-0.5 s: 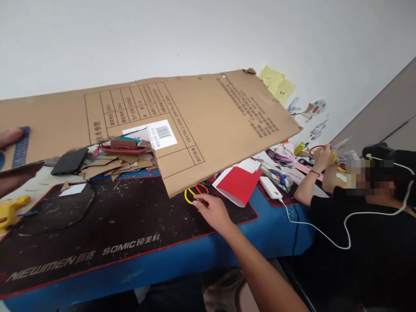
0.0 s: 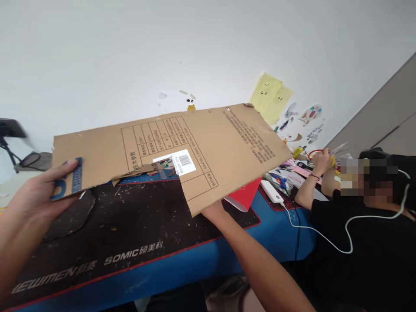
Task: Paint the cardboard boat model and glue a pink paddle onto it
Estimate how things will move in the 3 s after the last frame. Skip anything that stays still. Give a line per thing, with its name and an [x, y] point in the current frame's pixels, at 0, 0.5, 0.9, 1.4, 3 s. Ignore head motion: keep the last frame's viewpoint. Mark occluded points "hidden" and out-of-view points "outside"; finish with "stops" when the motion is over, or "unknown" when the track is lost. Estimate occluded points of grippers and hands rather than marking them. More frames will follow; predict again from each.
large printed brown cardboard sheet: hidden [179, 159] [173, 149] [176, 153] [132, 194]
scissors with yellow and red handles: [197, 206] [195, 215] [193, 215] [196, 220] [237, 199]

